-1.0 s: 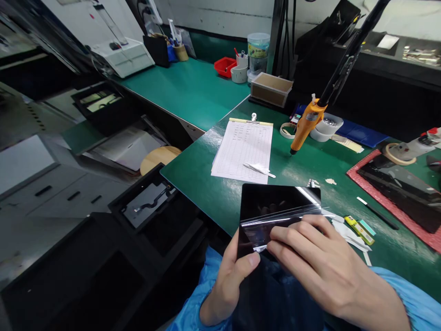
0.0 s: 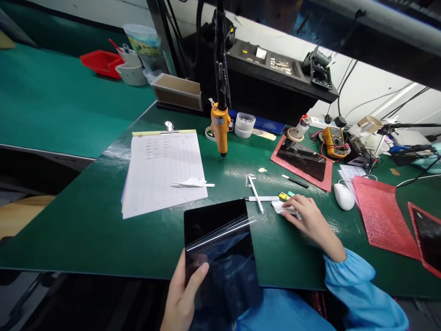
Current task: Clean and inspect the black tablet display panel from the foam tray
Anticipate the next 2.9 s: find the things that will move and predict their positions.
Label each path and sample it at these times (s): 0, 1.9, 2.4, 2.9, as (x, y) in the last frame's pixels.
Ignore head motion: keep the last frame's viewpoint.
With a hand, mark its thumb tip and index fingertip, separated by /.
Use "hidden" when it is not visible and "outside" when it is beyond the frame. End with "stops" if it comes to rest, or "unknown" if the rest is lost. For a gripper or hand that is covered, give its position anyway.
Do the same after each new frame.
black tablet display panel with clear film: (220, 262) hidden (232, 275) (235, 294)
white cleaning cloth: (283, 208) hidden hidden (227, 240)

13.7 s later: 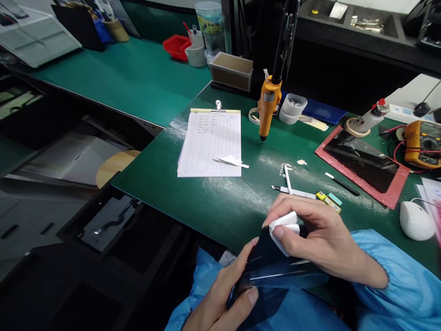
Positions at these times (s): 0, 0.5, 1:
white cleaning cloth: (285, 231) (283, 230) (275, 225)
right hand: (269, 226)/(267, 235) (269, 222)/(262, 230) (262, 217)/(264, 227)

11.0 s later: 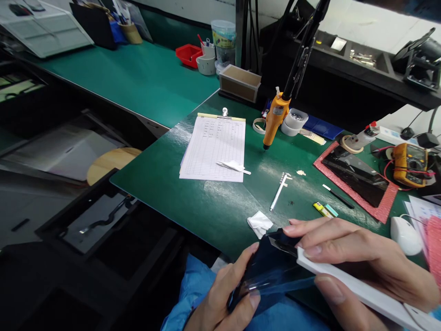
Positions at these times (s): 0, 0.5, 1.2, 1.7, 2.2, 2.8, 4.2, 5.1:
right hand: (304, 268)/(304, 264) (295, 272)/(301, 259) (308, 258)/(309, 264) (308, 254)/(308, 262) (308, 255)/(306, 262) (307, 258)/(307, 265) (307, 257)/(305, 264) (304, 255)/(302, 260)

